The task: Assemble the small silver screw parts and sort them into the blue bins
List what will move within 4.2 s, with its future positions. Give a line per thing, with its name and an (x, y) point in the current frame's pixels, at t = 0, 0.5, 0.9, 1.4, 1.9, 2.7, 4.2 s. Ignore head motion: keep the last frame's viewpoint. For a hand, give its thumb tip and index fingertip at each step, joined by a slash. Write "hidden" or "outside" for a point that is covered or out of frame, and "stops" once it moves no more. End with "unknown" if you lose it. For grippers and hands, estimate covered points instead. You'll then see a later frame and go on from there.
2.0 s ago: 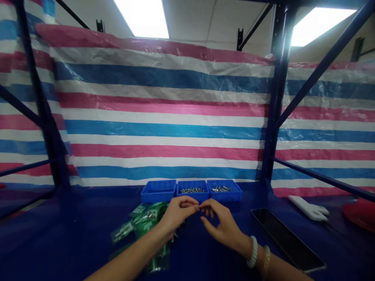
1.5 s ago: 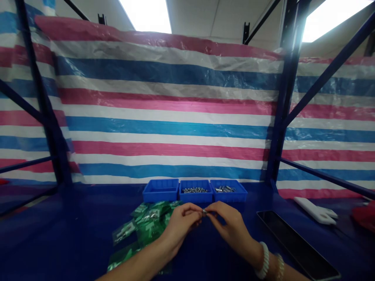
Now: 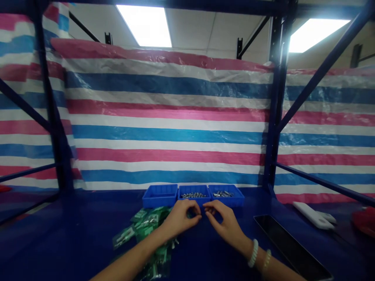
left hand: (199, 216)/(200, 216) (204, 212)/(196, 220) (204, 226)/(201, 214) (200, 211)/(203, 211) (185, 199)/(192, 196) (177, 203)/(180, 200) (195, 212)/(199, 213)
right hand: (208, 213)/(203, 208) (207, 219)/(202, 216) (207, 217)/(203, 215) (199, 225)/(196, 231) (205, 221)/(199, 219) (190, 226)/(186, 225) (198, 228)/(195, 225)

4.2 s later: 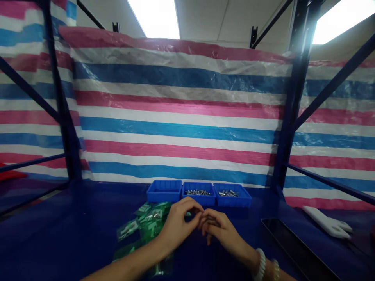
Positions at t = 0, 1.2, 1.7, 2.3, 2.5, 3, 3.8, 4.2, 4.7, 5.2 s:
small silver screw: hidden (195, 227) (199, 223) (201, 195) hidden hidden hidden hidden hidden hidden
small silver screw: hidden hidden hidden hidden hidden (188, 220) (202, 214) (201, 224) hidden hidden
left hand: (200, 210)/(205, 211) (179, 212)/(188, 207) (198, 235)/(198, 221) (199, 197)/(202, 195) (199, 187)/(203, 177) (181, 230)/(186, 211) (199, 225)/(202, 213) (203, 228)/(202, 226) (198, 187)/(205, 181) (184, 242)/(190, 243)
right hand: (203, 228)/(200, 224) (197, 227)/(194, 225) (200, 221)/(200, 225) (204, 213)/(202, 227) (206, 213)/(204, 226) (191, 225)/(186, 221) (204, 216)/(203, 216) (203, 222)/(204, 232) (206, 215)/(205, 227) (207, 216)/(206, 226)

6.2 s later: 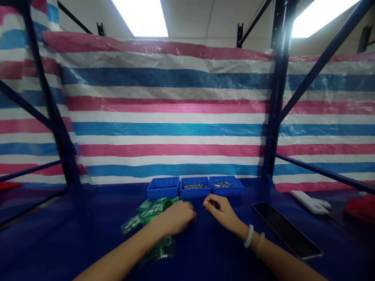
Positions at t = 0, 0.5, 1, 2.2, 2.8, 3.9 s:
left hand: (187, 221)/(191, 226) (201, 205)/(199, 197) (199, 197)/(200, 203) (179, 229)/(184, 226) (203, 210)/(202, 209) (202, 207)/(201, 208)
right hand: (205, 202)/(205, 209) (206, 206)/(200, 200) (206, 206)/(206, 209) (205, 210)/(199, 208) (208, 203)/(202, 200) (198, 207)/(200, 219)

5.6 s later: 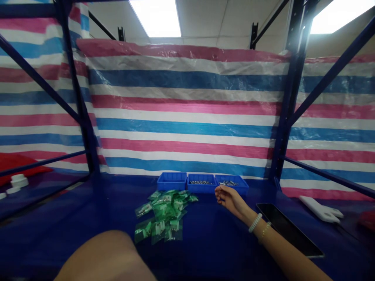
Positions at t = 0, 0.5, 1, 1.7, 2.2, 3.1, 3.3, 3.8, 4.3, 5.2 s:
small green bag of parts: hidden hidden hidden (199, 199) (201, 197) (179, 184) (178, 184) (178, 182) (178, 180) hidden
small green bag of parts: hidden hidden hidden hidden hidden hidden hidden hidden (198, 201) (195, 186)

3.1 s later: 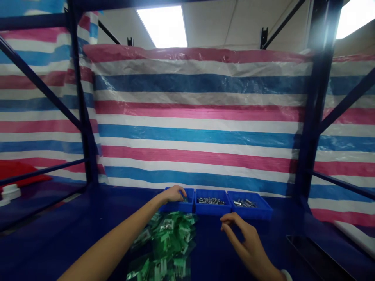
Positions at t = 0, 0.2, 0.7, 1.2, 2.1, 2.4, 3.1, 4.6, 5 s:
small green bag of parts: hidden hidden hidden (215, 238) (210, 215) (184, 192) (186, 200) (186, 200) hidden
small green bag of parts: hidden hidden hidden hidden hidden hidden hidden (217, 236) (185, 189)
left hand: (187, 197)/(186, 197) (187, 198)/(186, 198) (193, 220)/(194, 217) (215, 221)/(215, 214) (199, 206)/(197, 204) (184, 183)/(183, 182) (197, 224)/(194, 219) (211, 243)/(215, 240) (185, 184)/(185, 183)
right hand: (225, 224)/(222, 223) (225, 224)/(221, 222) (226, 225)/(220, 224) (216, 232)/(216, 232) (233, 229)/(227, 229) (234, 218)/(231, 216) (226, 221)/(223, 221) (229, 235)/(224, 231) (231, 215)/(233, 196)

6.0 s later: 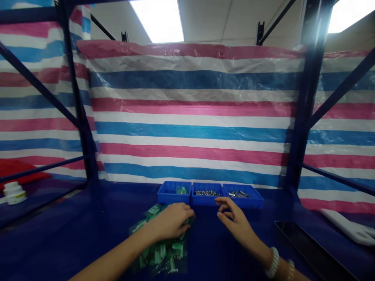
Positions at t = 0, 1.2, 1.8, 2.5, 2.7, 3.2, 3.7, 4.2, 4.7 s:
small green bag of parts: hidden (213, 220) (183, 189) (181, 191) (181, 191) (181, 191) (181, 191) hidden hidden
small green bag of parts: hidden hidden hidden hidden (173, 212) (204, 223) (208, 227) (194, 205) (184, 189)
left hand: (189, 227)/(196, 222) (204, 221)/(209, 226) (181, 182)/(179, 180) (176, 202)/(177, 202) (173, 204)/(176, 204) (203, 214)/(198, 217) (198, 231)/(201, 240) (189, 198)/(189, 197) (184, 184)/(182, 184)
right hand: (218, 212)/(215, 202) (225, 218)/(219, 219) (221, 206)/(220, 200) (218, 211)/(216, 207) (217, 214)/(215, 211) (208, 224)/(209, 232) (221, 228)/(217, 234) (217, 220)/(211, 207) (218, 217)/(212, 210)

